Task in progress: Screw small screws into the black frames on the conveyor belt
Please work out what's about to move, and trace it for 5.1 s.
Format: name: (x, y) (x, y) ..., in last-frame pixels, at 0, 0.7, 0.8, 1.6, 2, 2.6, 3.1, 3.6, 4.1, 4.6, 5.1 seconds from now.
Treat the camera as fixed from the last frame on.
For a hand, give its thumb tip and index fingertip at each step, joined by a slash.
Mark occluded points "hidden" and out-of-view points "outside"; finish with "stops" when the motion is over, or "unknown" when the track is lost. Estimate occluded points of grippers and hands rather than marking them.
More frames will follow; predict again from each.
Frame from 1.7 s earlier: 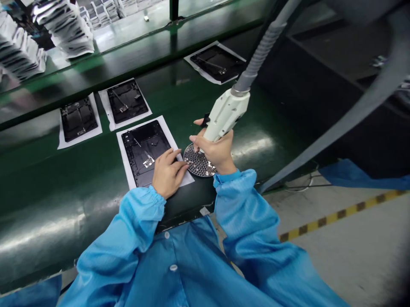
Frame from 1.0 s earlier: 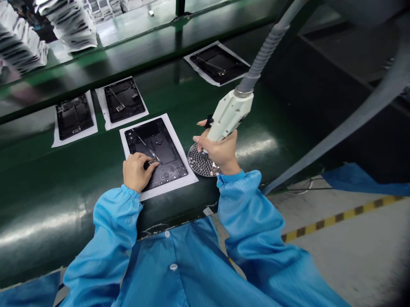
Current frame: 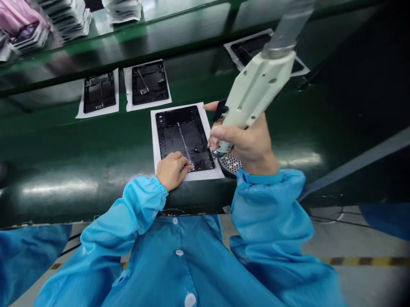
pale green electric screwdriver: (255, 92) (235, 116) (236, 115) (217, 128) (306, 102) (286, 102) (282, 102) (241, 110) (208, 129) (250, 116) (258, 115)
black tablet frame on white sheet: (184, 140) (182, 139) (181, 132) (180, 129) (184, 130) (186, 128) (186, 129) (180, 131) (180, 132) (183, 140) (181, 143)
left hand: (192, 166)/(187, 167) (185, 172)/(189, 169) (184, 165)/(189, 163) (186, 164)/(191, 160) (184, 163)/(189, 160) (184, 163)/(186, 156) (183, 162)/(184, 152) (192, 171)/(183, 143) (193, 172)/(185, 146) (183, 174)/(180, 176) (164, 163)/(156, 170)
right hand: (207, 130)/(206, 111) (190, 137)/(195, 126) (189, 133)/(194, 122) (181, 142)/(186, 134) (236, 116)/(245, 114) (231, 117)/(238, 109) (227, 118)/(235, 113) (194, 130)/(199, 120) (175, 144)/(180, 143) (197, 131)/(204, 123) (201, 131)/(209, 123)

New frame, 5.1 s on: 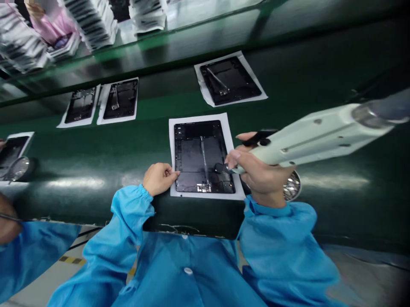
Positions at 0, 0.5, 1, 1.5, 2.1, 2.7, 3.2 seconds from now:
pale green electric screwdriver: (311, 138) (242, 148) (230, 150) (221, 143) (344, 120) (353, 115) (340, 115)
black tablet frame on white sheet: (204, 157) (169, 79) (163, 75) stops
black tablet frame on white sheet: (120, 100) (120, 100) (113, 91) (130, 85) (215, 147) (212, 145) (210, 151)
left hand: (180, 173)/(172, 180) (136, 99)/(131, 95) (112, 119)/(115, 118) (116, 113)/(117, 106) (205, 182)/(204, 176) (186, 178)/(195, 179) (193, 185)/(198, 185)
right hand: (230, 147)/(241, 140) (207, 156)/(208, 147) (206, 154)/(207, 152) (207, 152)/(204, 146) (274, 134)/(280, 126) (283, 125)/(290, 118) (278, 126)/(284, 121)

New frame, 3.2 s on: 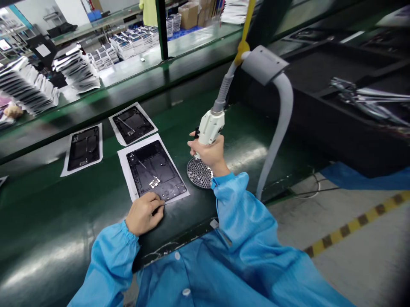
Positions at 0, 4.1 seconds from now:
pale green electric screwdriver: (210, 128) (181, 155)
black tablet frame on white sheet: (155, 174) (151, 187)
left hand: (161, 205)/(166, 203) (160, 202)/(162, 194)
right hand: (189, 142)/(191, 138) (151, 181)/(161, 168)

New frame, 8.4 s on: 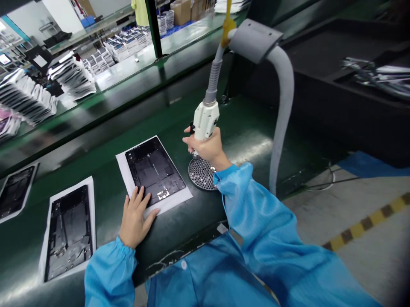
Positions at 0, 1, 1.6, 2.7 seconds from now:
pale green electric screwdriver: (205, 120) (165, 158) (168, 163) (185, 157)
left hand: (156, 209)/(151, 194) (160, 196)/(164, 185) (161, 196)/(164, 186) (142, 200)/(136, 214)
right hand: (183, 138)/(186, 133) (145, 178)/(145, 169) (148, 182)/(149, 173) (157, 173)/(161, 171)

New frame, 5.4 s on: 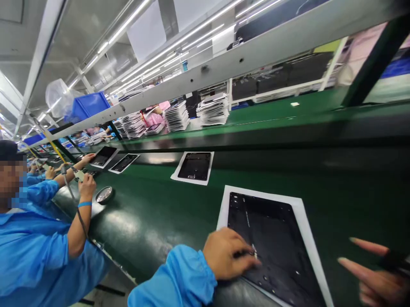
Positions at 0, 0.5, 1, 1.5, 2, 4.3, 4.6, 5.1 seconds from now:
pale green electric screwdriver: hidden hidden (396, 256) outside outside hidden hidden hidden
black tablet frame on white sheet: (272, 247) (263, 239) (266, 243) (264, 232) (258, 223) (255, 225) stops
left hand: (259, 262)/(253, 248) outside/(267, 288) (272, 301)/(269, 300) (253, 268)/(271, 282) (247, 259)/(260, 267) outside outside outside

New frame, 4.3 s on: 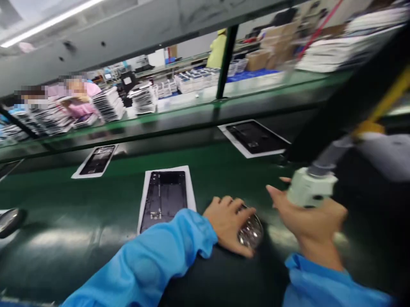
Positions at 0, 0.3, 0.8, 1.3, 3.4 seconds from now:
round perforated metal screw tray: (247, 229) (249, 223) (247, 206) (249, 203) (230, 238)
black tablet frame on white sheet: (165, 199) (165, 199) (165, 199) (165, 199) (175, 203)
left hand: (258, 257)/(257, 208) (260, 248)/(257, 201) (256, 227)/(248, 186) (256, 225)/(246, 187) (180, 242)/(179, 240)

